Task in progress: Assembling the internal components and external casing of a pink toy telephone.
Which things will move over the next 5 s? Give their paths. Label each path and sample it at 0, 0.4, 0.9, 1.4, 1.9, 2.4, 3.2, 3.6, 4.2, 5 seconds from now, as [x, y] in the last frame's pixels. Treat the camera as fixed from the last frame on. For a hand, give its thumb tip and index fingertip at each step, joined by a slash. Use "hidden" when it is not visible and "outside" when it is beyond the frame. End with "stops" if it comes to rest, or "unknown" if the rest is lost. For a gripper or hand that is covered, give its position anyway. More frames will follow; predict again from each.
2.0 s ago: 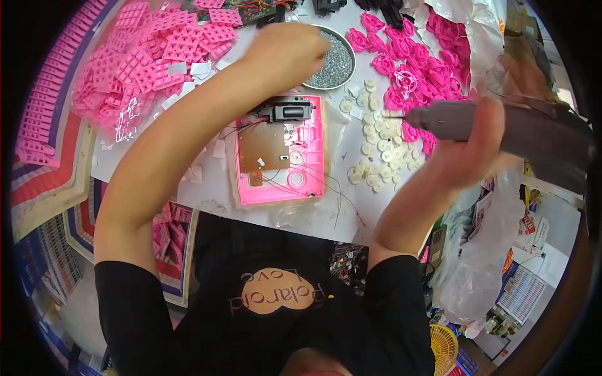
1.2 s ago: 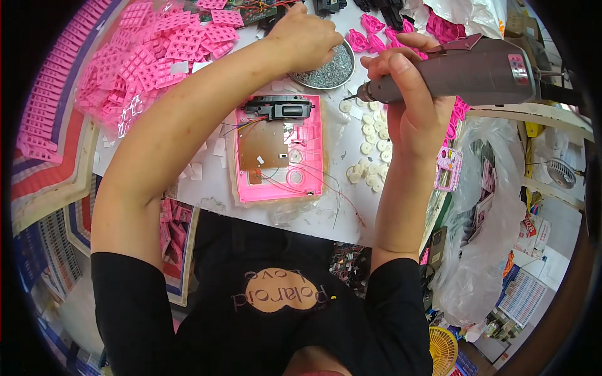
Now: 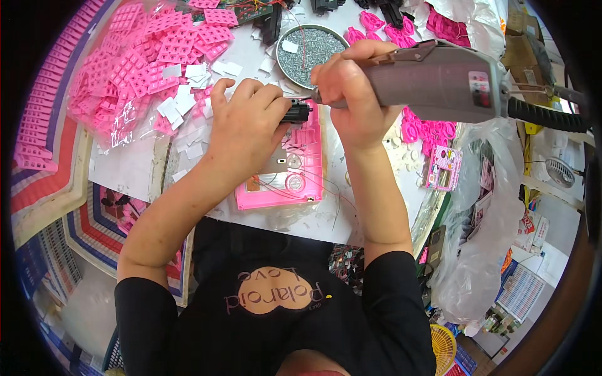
grey electric screwdriver: [419, 83] [391, 68] [519, 109] stops
pink panel with circuit board and black mechanism: [279, 157] [282, 159] [147, 225] [135, 223] hidden hidden hidden hidden hidden hidden
round pink knob: hidden hidden hidden hidden [433, 179] [294, 159] stops
left hand: [280, 129]/[286, 106] [283, 124]/[287, 106] [114, 198]/[101, 174] [113, 217]/[95, 202] [139, 246]/[132, 234] [283, 172]/[277, 151] [279, 161]/[287, 127] [282, 204]/[288, 174] unknown
right hand: [341, 64]/[344, 51] [297, 71]/[308, 68] [409, 76]/[419, 70] [429, 86]/[430, 87] [430, 153]/[430, 149] [309, 161]/[312, 158] [298, 158]/[306, 154] [301, 152]/[310, 150] [360, 152]/[361, 146] [364, 157]/[366, 150]

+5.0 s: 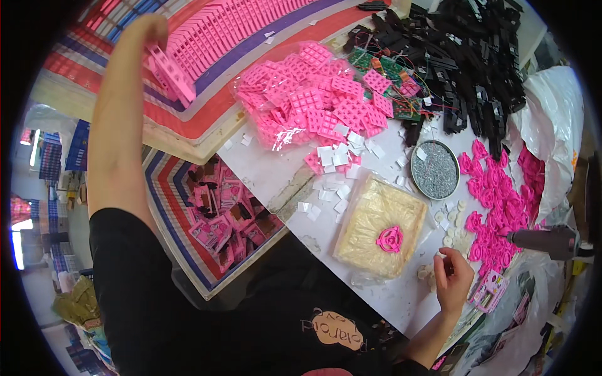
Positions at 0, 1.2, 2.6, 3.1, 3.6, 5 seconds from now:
pink casing panel with keypad holes: [171, 73] [361, 198] [409, 204] [399, 213] [403, 217] [384, 205]
Hello Kitty printed faceplate: [489, 291] [485, 286] [356, 176] [379, 216] [383, 220] [384, 216]
left hand: [152, 52]/[158, 42] [331, 191]/[329, 155] [364, 191]/[332, 116] [374, 227]/[361, 155] [379, 230]/[365, 155] [350, 163]/[355, 149]
right hand: [438, 257]/[441, 252] [498, 300]/[505, 297] [424, 217]/[409, 207] [408, 229]/[398, 212] [403, 238]/[398, 211] [380, 265]/[399, 222]

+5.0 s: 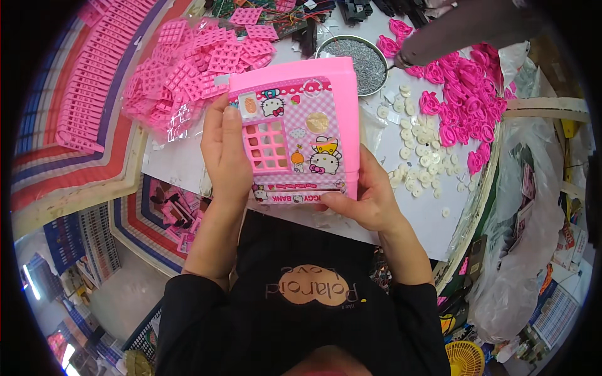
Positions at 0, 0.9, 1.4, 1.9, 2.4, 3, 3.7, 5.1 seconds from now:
grey electric screwdriver: [461, 30] [461, 30] [461, 30] [461, 30] [461, 30] [461, 30] [461, 30] [437, 174]
pink casing panel with keypad holes: [296, 130] [320, 135] [321, 169] [317, 153] stops
Hello Kitty printed faceplate: [290, 143] [315, 147] hidden hidden hidden hidden hidden hidden
small white plastic disc: hidden hidden hidden hidden [392, 116] [335, 170] hidden [333, 163]
left hand: [229, 109]/[236, 90] [235, 94]/[263, 103] [279, 194]/[298, 174] [305, 206]/[321, 176] [314, 199]/[325, 173] [323, 179]/[321, 169] [344, 69]/[343, 65] [340, 175]/[334, 159]
right hand: [324, 198]/[326, 140] [344, 190]/[347, 147] [360, 163]/[352, 128] [364, 150]/[366, 125] [382, 118]/[381, 105] [347, 169]/[349, 163] [340, 160]/[343, 143] [365, 172]/[379, 136]

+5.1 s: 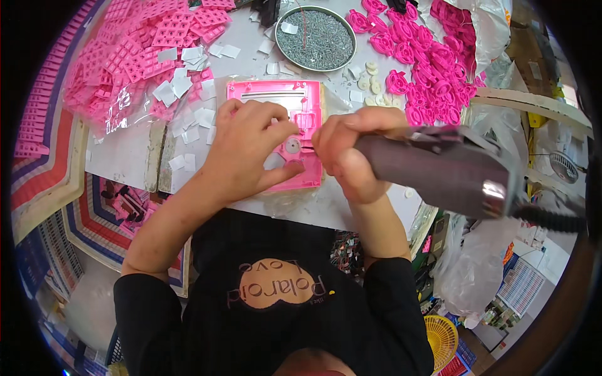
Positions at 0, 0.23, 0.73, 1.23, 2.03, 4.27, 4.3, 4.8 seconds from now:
grey electric screwdriver: [428, 171] [379, 167] [465, 138] [522, 98] stops
pink button keypad: hidden hidden hidden [136, 69] [253, 135] stops
brown circuit board with wires: hidden hidden hidden hidden hidden [187, 140] [188, 141] [156, 148]
left hand: [299, 159]/[293, 141] [288, 162]/[284, 142] [196, 83]/[188, 62] [129, 86]/[123, 68] [166, 136]/[165, 117] [193, 165]/[199, 147] [192, 160]/[195, 147] [155, 158]/[182, 139]
right hand: [338, 162]/[355, 120] [293, 151]/[309, 133] [408, 138]/[411, 83] [430, 113]/[494, 104] [251, 121]/[254, 106] [229, 126]/[230, 134] [227, 128]/[229, 135] [246, 136]/[236, 135]

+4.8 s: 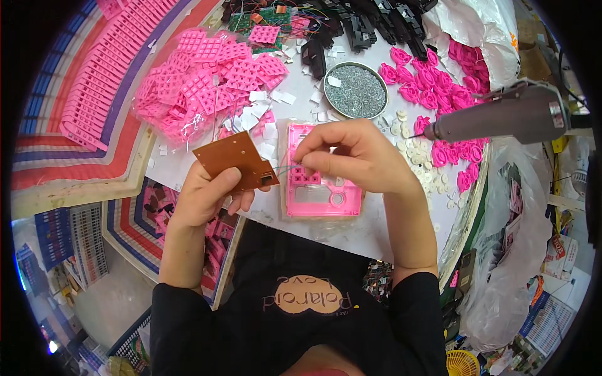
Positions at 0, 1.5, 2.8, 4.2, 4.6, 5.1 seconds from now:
brown circuit board with wires: [234, 164] [208, 189] [296, 247] [313, 166] [312, 168] [312, 162]
left hand: [234, 170]/[254, 161] [196, 199]/[224, 197] [286, 251]/[302, 238] [275, 228]/[278, 204] [273, 202]/[270, 192] [297, 211]/[303, 178]
right hand: [306, 164]/[299, 162] [320, 254]/[321, 259] [310, 283]/[290, 201] [312, 161]/[308, 145] [310, 162]/[310, 151] [323, 150]/[330, 111]

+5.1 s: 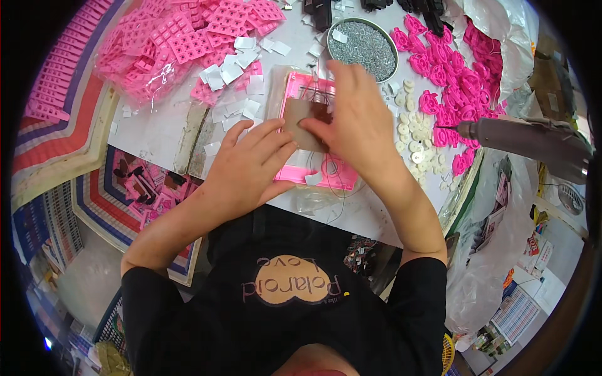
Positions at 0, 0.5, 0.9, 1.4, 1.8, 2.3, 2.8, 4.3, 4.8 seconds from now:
grey electric screwdriver: [531, 141] [531, 141] [531, 141] [508, 96] [490, 230] [476, 229] [457, 138] [466, 177] [426, 171]
left hand: [284, 182]/[294, 144] [287, 189]/[297, 142] [361, 38]/[352, 33] [370, 27]/[361, 25] [323, 164]/[319, 182] [315, 165]/[320, 183] [291, 158]/[272, 157] [345, 75]/[343, 68] [354, 42]/[349, 42]
right hand: [319, 112]/[335, 68] [302, 174]/[304, 137] [537, 100]/[540, 90] [470, 75]/[468, 50] [465, 251]/[496, 204] [436, 254]/[463, 212] [381, 119]/[399, 99] [404, 173]/[415, 138] [329, 158]/[345, 132]

